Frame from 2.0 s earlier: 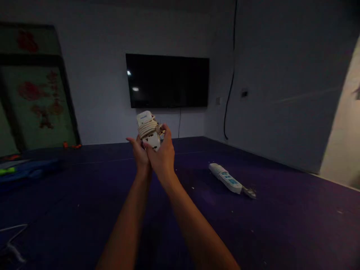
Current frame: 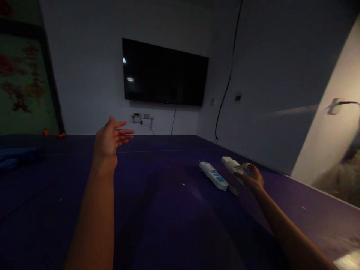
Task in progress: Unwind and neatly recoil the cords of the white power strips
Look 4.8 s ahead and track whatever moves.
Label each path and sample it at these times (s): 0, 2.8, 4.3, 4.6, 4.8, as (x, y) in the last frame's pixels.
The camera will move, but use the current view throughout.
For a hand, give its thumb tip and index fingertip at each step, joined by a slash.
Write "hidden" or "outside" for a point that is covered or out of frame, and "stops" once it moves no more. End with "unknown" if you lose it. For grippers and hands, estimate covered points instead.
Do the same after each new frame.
left hand: (111, 114)/(128, 122) (125, 116)/(135, 124) (141, 141)/(144, 137) unknown

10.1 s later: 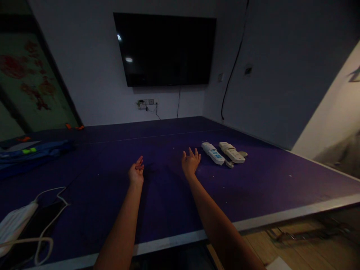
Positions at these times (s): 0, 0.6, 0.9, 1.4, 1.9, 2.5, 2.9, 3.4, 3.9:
left hand: (138, 165)/(137, 168) (136, 164)/(137, 166) (134, 160)/(145, 157) (138, 159)/(151, 155) stops
right hand: (184, 154)/(182, 158) (185, 156)/(181, 158) (178, 154)/(177, 151) (166, 163)/(166, 152) (160, 168)/(160, 156) (159, 171)/(160, 157) unknown

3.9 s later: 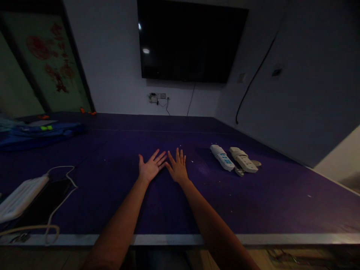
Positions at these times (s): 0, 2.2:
right hand: (165, 164)/(168, 152) (210, 156)/(212, 162)

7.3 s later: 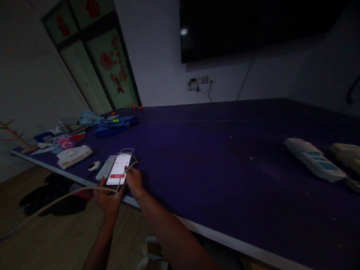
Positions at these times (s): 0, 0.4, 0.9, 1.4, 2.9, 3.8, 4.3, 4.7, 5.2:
white power strip with blue sockets: (313, 158) (313, 158) (313, 158) (313, 158) (313, 158) (307, 152) (306, 153) (305, 153) (324, 144)
left hand: (124, 183)/(105, 177) (124, 183)/(105, 177) (125, 183)/(109, 176) (126, 183)/(108, 176) (162, 216)/(155, 221) (182, 145)/(179, 140) stops
right hand: (124, 166)/(121, 169) (130, 166)/(124, 170) (134, 163)/(128, 169) (132, 164)/(129, 167) (214, 140)/(218, 153) (301, 153)/(320, 148) (298, 156)/(320, 151) (298, 157)/(317, 150) (314, 151)/(343, 145)

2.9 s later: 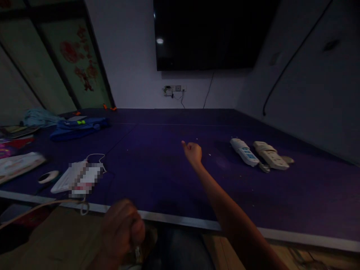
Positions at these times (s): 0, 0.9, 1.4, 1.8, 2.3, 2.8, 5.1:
white power strip with blue sockets: (244, 151) (241, 147) (241, 149) (241, 148) (249, 142) (227, 132) (170, 153)
left hand: (133, 214)/(126, 222) (156, 147)/(153, 142) (155, 145)/(151, 142) (155, 145)/(152, 142) (155, 145)/(152, 143) (155, 144)/(156, 144) (168, 151)/(176, 149)
right hand: (182, 141)/(186, 152) (239, 149)/(248, 145) (238, 151)/(249, 147) (238, 152)/(248, 146) (245, 147)/(258, 142) (233, 134)/(225, 133) (196, 152)/(194, 150)

